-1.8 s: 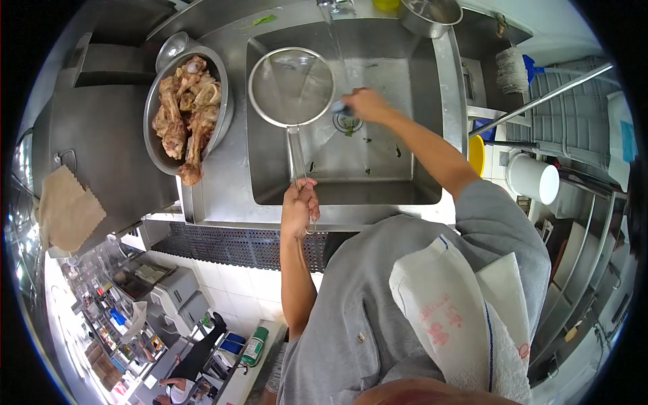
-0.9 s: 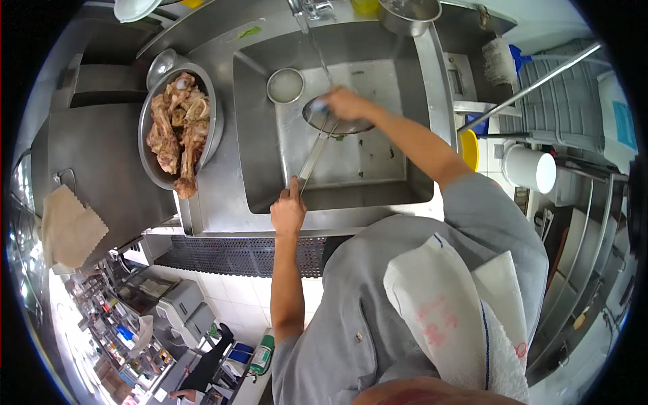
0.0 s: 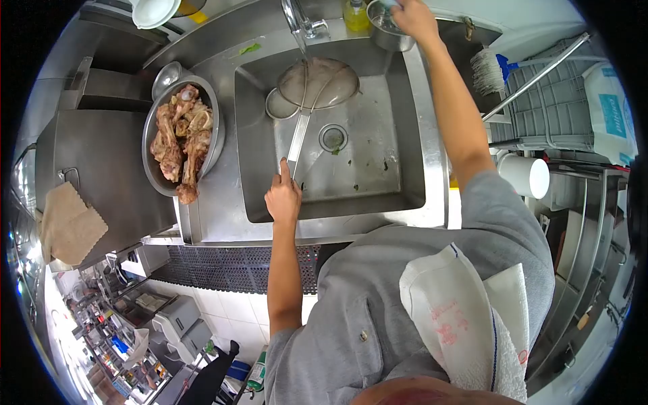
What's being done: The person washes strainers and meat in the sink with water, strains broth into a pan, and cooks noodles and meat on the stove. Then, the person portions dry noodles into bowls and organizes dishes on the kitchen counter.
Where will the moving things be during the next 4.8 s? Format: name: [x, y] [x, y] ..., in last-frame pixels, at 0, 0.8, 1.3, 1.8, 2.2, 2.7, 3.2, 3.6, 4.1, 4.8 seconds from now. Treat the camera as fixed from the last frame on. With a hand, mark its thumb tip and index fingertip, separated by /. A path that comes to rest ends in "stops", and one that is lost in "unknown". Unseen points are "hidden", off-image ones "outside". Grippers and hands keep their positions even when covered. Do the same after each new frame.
large long-handled mesh strainer: [318, 85] [319, 97] [306, 103] [289, 105] [290, 141] [285, 179] [178, 323] [152, 309] [147, 304] [122, 304]
blue scrubbing sponge: [390, 5] [394, 27] [394, 27] hidden hidden hidden hidden hidden hidden hidden
left hand: [290, 182]/[282, 159] [278, 180]/[276, 160] [275, 188]/[270, 169] [281, 194]/[272, 176] [284, 212]/[270, 184] [297, 206]/[295, 195] [189, 326]/[182, 318] [180, 353]/[173, 345] [163, 319]/[163, 315] [130, 311]/[130, 310]
right hand: [397, 2]/outside [300, 58]/[300, 58] [306, 69]/[300, 70] [315, 60]/[323, 62] [328, 20]/[326, 23] [366, 63]/[364, 66] [235, 185]/[241, 181] [131, 307]/[131, 305] [141, 308]/[142, 304] [114, 308]/[115, 309]

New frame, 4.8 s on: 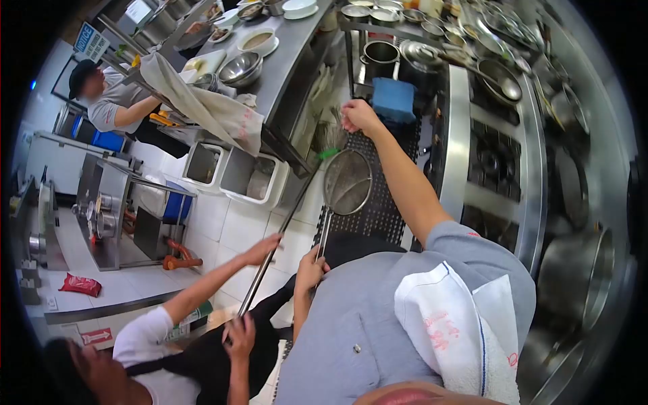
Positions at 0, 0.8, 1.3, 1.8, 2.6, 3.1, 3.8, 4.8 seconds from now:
large long-handled mesh strainer: [348, 182] [320, 84] [321, 68] [309, 60] [322, 28] [386, 17] [493, 48] [503, 78]
white soup bowl: [257, 43] [255, 32] [254, 29] [252, 23] outside outside [541, 78] [537, 94]
white paper napkin: hidden hidden hidden [260, 47] outside outside [527, 76] [489, 70]
noodles: hidden [257, 42] [256, 41] [255, 35] outside outside [544, 95] [534, 111]
left hand: [323, 259]/[325, 244] [318, 109]/[315, 108] [316, 85]/[315, 84] [309, 76]/[308, 78] [310, 44]/[311, 46] [351, 31]/[355, 31] [441, 35]/[446, 38] [515, 110]/[523, 93]
right hand: [344, 110]/[341, 112] [271, 33]/[272, 35] [270, 33]/[266, 33] [269, 27]/[266, 25] outside outside [554, 109]/[563, 112] [543, 124]/[551, 129]

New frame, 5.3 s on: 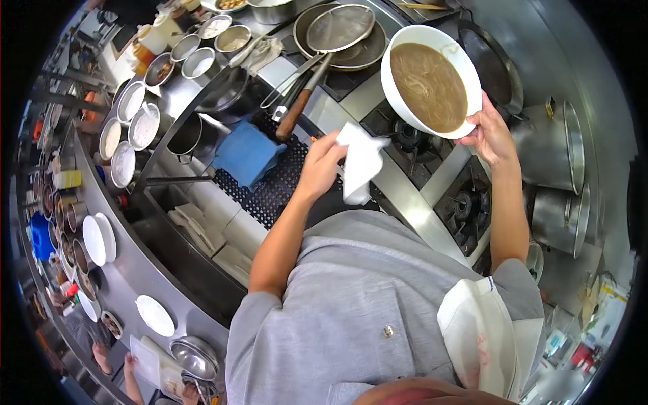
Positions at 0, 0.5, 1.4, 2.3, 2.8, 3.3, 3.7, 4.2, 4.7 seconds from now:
white soup bowl: [431, 81] [401, 79] [406, 20] [368, 2] outside outside outside outside [434, 89]
noodles: [426, 83] [397, 85] [401, 30] [347, 24] [329, 17] [336, 17] [339, 15] [345, 12] [355, 22]
left hand: [343, 145]/[352, 142] [255, 253]/[248, 249] [291, 76]/[295, 68] [285, 73]/[291, 65] [289, 80]/[291, 71] [290, 84]/[294, 73] [290, 84]/[293, 72] [289, 82]/[293, 69] [295, 84]/[298, 72]
right hand: [470, 117]/[464, 86] [444, 114]/[439, 83] [431, 49]/[434, 36] [399, 12]/outside outside outside outside outside [458, 104]/[463, 86]

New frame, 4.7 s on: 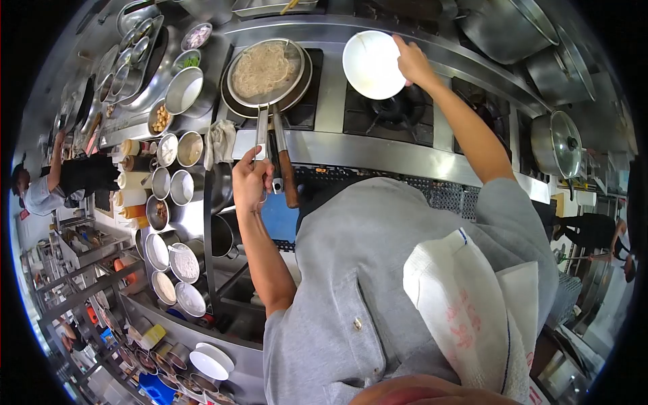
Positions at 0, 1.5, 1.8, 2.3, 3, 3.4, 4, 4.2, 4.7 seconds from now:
large long-handled mesh strainer: [266, 73] [223, 153] [231, 113] [256, 74] [268, 91] [268, 100] [268, 117] [265, 110] [267, 97]
white soup bowl: [375, 65] [252, 381] stops
noodles: [263, 70] [223, 153] [226, 113] [250, 73] [265, 92] [266, 101] [265, 118] [263, 112] [264, 98]
left hand: [267, 163]/[261, 148] [267, 179]/[266, 170] [270, 167]/[275, 162] [301, 142]/[290, 138] [335, 363]/[336, 361] [359, 400]/[364, 399] outside [359, 404]/outside outside
right hand: [405, 57]/[395, 36] [244, 360]/[237, 354] [225, 273]/[219, 272] [279, 132]/[280, 141] [317, 96]/[319, 101] [310, 100]/[312, 104] [309, 112]/[311, 113] [313, 107]/[314, 110] [312, 95]/[310, 97]

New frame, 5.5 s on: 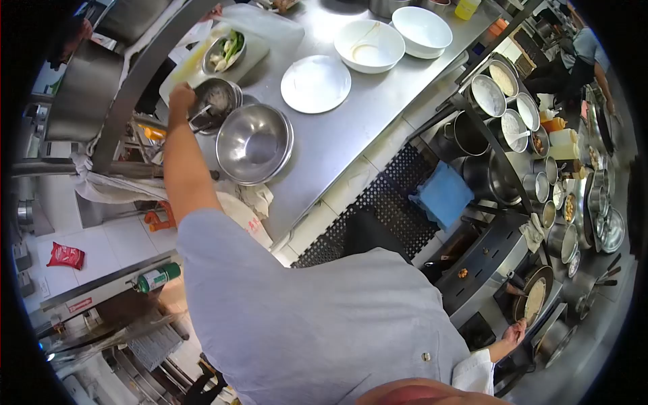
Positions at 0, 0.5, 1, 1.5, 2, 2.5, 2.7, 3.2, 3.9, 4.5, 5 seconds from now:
large long-handled mesh strainer: [535, 302] [533, 301] [538, 296] [558, 333] [571, 320] [573, 313] [566, 301] [551, 225] [504, 177] [415, 139] [577, 308]
steel mixing bowl: [253, 144] [250, 142] [243, 150] [541, 234] [558, 285] [554, 279] [547, 271] [473, 189] [252, 78] [248, 92] [248, 92]
noodles: [535, 301] [534, 299] [539, 295] [560, 330] [561, 319] [554, 294] [548, 283] [479, 209] [252, 82] hidden hidden
left hand: [189, 92]/[189, 90] [222, 151]/[213, 149] [207, 147]/[201, 136] [543, 242]/[545, 231] [561, 291]/[562, 287] [555, 281]/[558, 276] [546, 264]/[549, 259] [449, 201]/[448, 191] [237, 91]/[224, 91] [230, 150]/[225, 150] [399, 169]/[391, 160]
right hand: [523, 325]/[522, 322] [520, 325]/[521, 323] [516, 327]/[517, 321] [520, 359]/[517, 359] [523, 359]/[520, 361] [520, 356]/[517, 358] [517, 350]/[515, 350] [503, 312]/[497, 314] [462, 285]/[456, 289] [433, 266]/[432, 273] [513, 344]/[508, 342]

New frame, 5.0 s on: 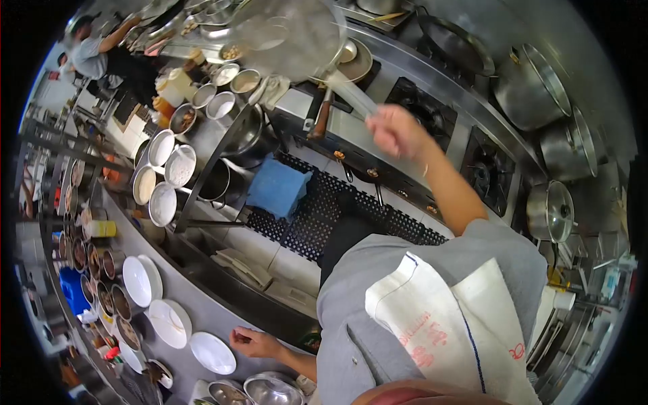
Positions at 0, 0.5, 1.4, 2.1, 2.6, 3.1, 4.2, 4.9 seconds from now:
black-handled frying pan: [346, 63] [346, 63] [353, 68] [519, 211] [562, 289] [574, 295] [592, 274] [594, 274]
steel ladle with wooden handle: [330, 91] [330, 91] [366, 89] [513, 249] [548, 346] [556, 345] [599, 252] [600, 265]

